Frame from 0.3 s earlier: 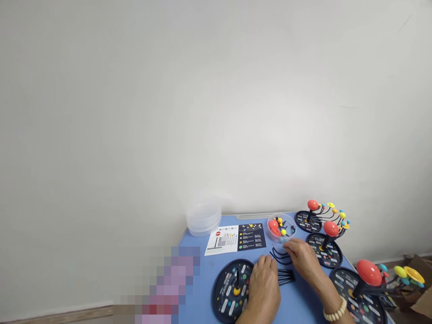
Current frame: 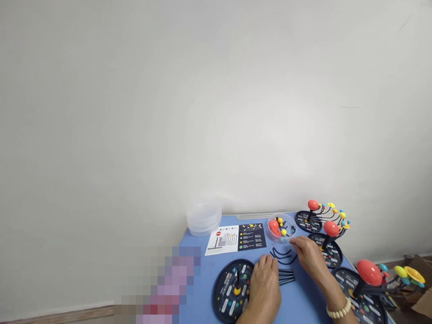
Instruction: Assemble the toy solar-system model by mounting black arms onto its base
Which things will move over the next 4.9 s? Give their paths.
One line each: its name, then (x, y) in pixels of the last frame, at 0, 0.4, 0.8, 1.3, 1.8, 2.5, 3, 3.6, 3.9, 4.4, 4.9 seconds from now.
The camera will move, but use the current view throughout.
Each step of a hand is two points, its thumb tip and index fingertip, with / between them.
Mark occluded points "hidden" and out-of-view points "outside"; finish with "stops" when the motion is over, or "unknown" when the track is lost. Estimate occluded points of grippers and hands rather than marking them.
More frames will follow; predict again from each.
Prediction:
left hand: (271, 276)/(278, 267) (272, 277)/(279, 262) (272, 280)/(279, 259) (273, 279)/(279, 260) (275, 274)/(279, 260) (306, 298)/(302, 311) (295, 289)/(295, 298) (303, 299)/(299, 304) (303, 300)/(299, 306) stops
right hand: (296, 243)/(287, 244) (290, 246)/(282, 249) (282, 251)/(277, 256) (284, 253)/(278, 256) (287, 250)/(280, 255) (302, 233)/(297, 231) (300, 243)/(294, 245) (306, 266)/(300, 274) (304, 261)/(296, 261) (296, 262)/(294, 271) (296, 259)/(293, 267)

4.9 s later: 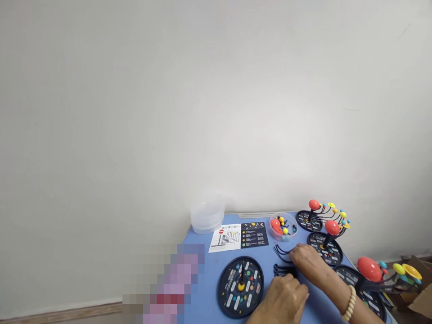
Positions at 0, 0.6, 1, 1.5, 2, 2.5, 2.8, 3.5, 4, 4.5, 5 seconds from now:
curved black arm: hidden hidden hidden hidden hidden hidden (283, 217) (288, 227) (288, 248) stops
left hand: (304, 295)/(300, 302) (293, 280)/(297, 287) (279, 260)/(288, 251) (292, 274)/(292, 272) (289, 274)/(291, 273) (292, 274)/(291, 277) (291, 274)/(290, 279) (296, 280)/(295, 286) (303, 295)/(298, 300) stops
right hand: (298, 257)/(295, 264) (305, 245)/(298, 251) (304, 247)/(298, 253) (303, 245)/(297, 250) (285, 221)/(285, 225) (279, 222)/(282, 219) (289, 223)/(285, 225) (291, 233)/(288, 234) (299, 253)/(293, 257) (295, 246)/(292, 253) (294, 245)/(292, 252)

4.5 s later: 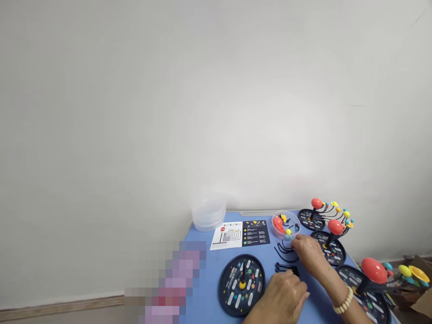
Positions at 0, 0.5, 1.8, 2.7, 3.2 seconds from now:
curved black arm: (286, 246) (286, 246) (277, 243) (268, 239) (266, 239)
left hand: (306, 296)/(300, 300) (305, 297)/(300, 300) (286, 244)/(287, 255) (276, 237)/(278, 248) (275, 237)/(277, 246)
right hand: (297, 245)/(293, 252) (296, 244)/(294, 251) (296, 245)/(292, 243) (303, 241)/(299, 240) (303, 252)/(298, 256)

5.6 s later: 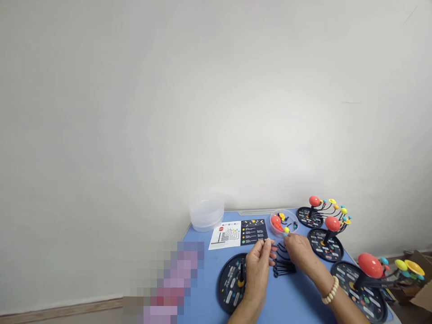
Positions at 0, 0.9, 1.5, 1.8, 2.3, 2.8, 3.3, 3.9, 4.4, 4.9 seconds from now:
curved black arm: (283, 247) (288, 231) (281, 242) (281, 245) (285, 245) (286, 247) (285, 245) (294, 237) (288, 245) (287, 244)
curved black arm: (264, 238) (272, 240) (277, 247) (277, 247) (281, 244) (280, 246) (283, 248) (286, 251) stops
left hand: (273, 237)/(276, 245) (280, 240)/(283, 251) (283, 243)/(288, 258) (283, 244)/(287, 263) (283, 242)/(282, 244) (280, 241)/(280, 247) (284, 244)/(283, 243) (278, 247)/(283, 245) (276, 252)/(284, 252) (277, 253)/(284, 252)
right hand: (291, 242)/(287, 247) (292, 231)/(285, 232) (282, 244)/(279, 239) (281, 247)/(282, 247) (285, 242)/(286, 247) (285, 251)/(286, 238) (287, 245)/(281, 248) (294, 242)/(291, 228) (294, 236)/(291, 239) (292, 236)/(290, 239)

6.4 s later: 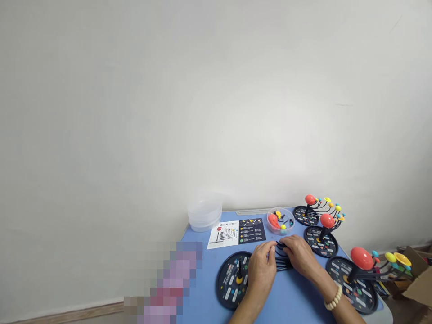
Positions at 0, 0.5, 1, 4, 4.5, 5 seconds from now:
short curved black arm: hidden hidden hidden (281, 215) (283, 231) (283, 236)
right hand: (288, 248)/(278, 244) (292, 248)/(278, 245) (292, 250)/(278, 247) (281, 221)/(279, 222) (284, 239)/(281, 239) (284, 242)/(280, 241)

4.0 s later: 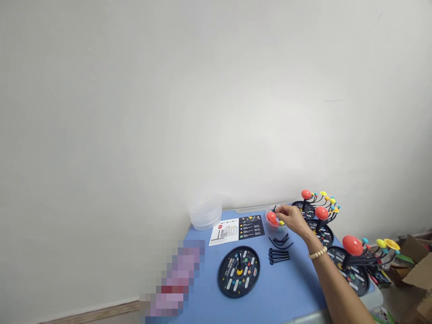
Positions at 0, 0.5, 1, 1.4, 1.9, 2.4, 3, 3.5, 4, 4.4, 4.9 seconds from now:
short curved black arm: (275, 210) (276, 225) (277, 229) (276, 232) (278, 236) (278, 235) (279, 235) (276, 236) (279, 232) (281, 229) (279, 237)
right hand: (276, 215)/(275, 217) (278, 232)/(276, 232) (280, 235)/(276, 235) (281, 231)/(278, 231) (285, 233)/(279, 233) (285, 231)/(279, 231) (293, 228)/(286, 228) (281, 233)/(278, 241) unknown

